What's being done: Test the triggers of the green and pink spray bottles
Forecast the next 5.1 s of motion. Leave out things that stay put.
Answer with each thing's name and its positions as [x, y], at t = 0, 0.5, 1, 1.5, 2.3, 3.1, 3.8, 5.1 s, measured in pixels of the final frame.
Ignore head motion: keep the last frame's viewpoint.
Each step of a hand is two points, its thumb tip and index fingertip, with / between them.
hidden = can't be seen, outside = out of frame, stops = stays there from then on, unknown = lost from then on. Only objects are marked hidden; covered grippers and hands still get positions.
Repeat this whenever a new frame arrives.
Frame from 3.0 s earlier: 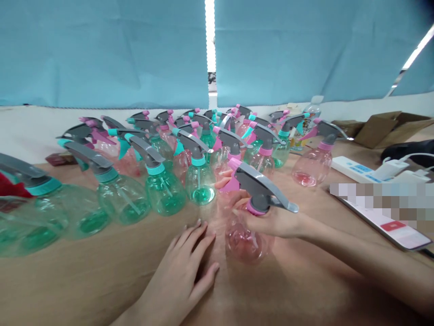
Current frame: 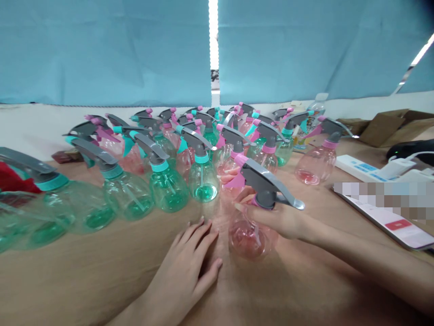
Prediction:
right hand: [246, 209]/[243, 209] [251, 212]/[249, 210] [249, 210]/[251, 207] [248, 209]/[224, 186] unknown

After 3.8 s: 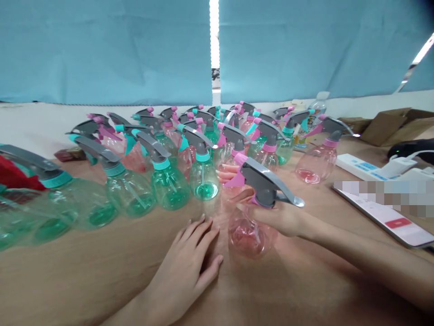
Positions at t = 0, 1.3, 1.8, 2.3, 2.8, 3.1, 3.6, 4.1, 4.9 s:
pink spray bottle: [255, 216] [258, 217] [257, 226] [250, 225] [269, 215] [310, 183] [301, 158] [290, 153] [296, 151]
left hand: [219, 255]/[221, 231] [219, 256]/[221, 230] [219, 256]/[222, 231] [218, 255]/[222, 235] [220, 256]/[232, 244] [229, 246]/[243, 241] [298, 229]/[314, 233] [303, 224]/[316, 225] [304, 213]/[313, 214]
right hand: [244, 209]/[242, 209] [253, 207]/[262, 210] [243, 218]/[252, 227] [225, 231]/[243, 227] [253, 229]/[264, 223] [300, 186]/[325, 187] [292, 154]/[301, 148] [283, 149]/[293, 140] [342, 154]/[345, 148]

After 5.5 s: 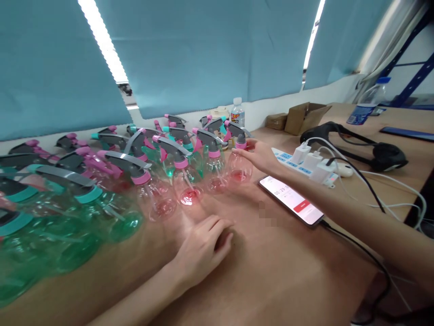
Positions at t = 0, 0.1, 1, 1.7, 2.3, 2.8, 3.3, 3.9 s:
pink spray bottle: [241, 156] [243, 155] [175, 265] [142, 275] [146, 271] [151, 266] [155, 262] [150, 267]
left hand: [227, 234]/[235, 229] [227, 234]/[234, 230] [138, 271]/[149, 261] [137, 282]/[151, 267] [144, 277]/[155, 256] stops
right hand: [233, 151]/[237, 148] [236, 148]/[240, 146] [162, 275]/[174, 242] [116, 252]/[132, 251] [119, 254]/[110, 217] [126, 249]/[137, 250] [124, 246]/[133, 243] [124, 247]/[136, 243]

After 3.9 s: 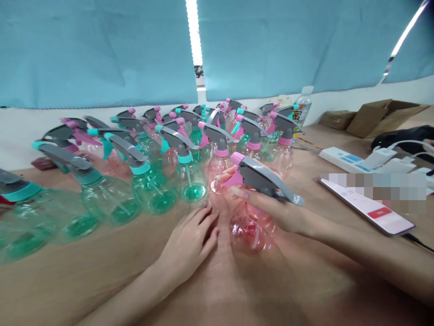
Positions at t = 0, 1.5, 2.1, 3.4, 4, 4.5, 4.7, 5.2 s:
right hand: [235, 193]/[246, 192] [239, 193]/[259, 198] [233, 196]/[226, 177] [240, 202]/[236, 200] [243, 202]/[234, 195] unknown

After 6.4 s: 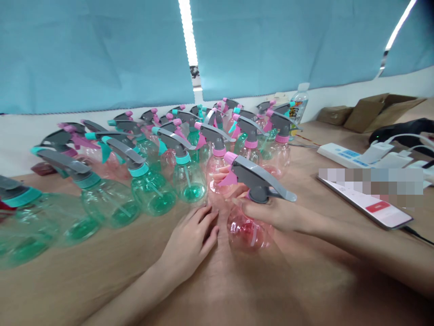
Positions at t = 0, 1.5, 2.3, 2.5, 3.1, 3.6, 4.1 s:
right hand: [241, 204]/[247, 210] [248, 205]/[251, 206] [238, 202]/[225, 205] [237, 201]/[220, 200] [243, 203]/[248, 208] [242, 203]/[246, 209] [244, 203]/[239, 206]

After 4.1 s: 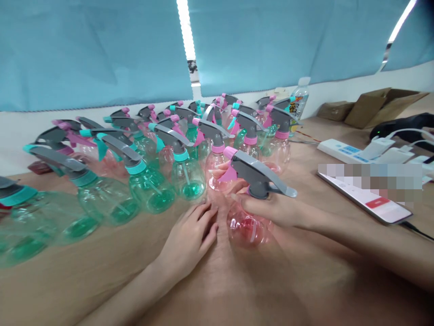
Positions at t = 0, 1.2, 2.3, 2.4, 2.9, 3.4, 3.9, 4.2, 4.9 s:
pink spray bottle: [254, 206] [253, 206] [254, 206] [254, 206] [253, 207] [254, 208] [291, 199] [325, 172] [307, 139]
left hand: [215, 223]/[220, 211] [215, 223]/[218, 211] [215, 224]/[218, 212] [215, 224]/[219, 211] [216, 222]/[220, 212] [220, 219]/[224, 214] [245, 214]/[248, 205] [260, 212]/[264, 204] [281, 201]/[284, 192]
right hand: [243, 200]/[238, 203] [243, 197]/[238, 202] [239, 197]/[232, 198] [238, 197]/[230, 199] [223, 199]/[222, 202] [228, 214]/[222, 192] [277, 209]/[273, 200] [315, 175]/[320, 175] [298, 137]/[301, 130]

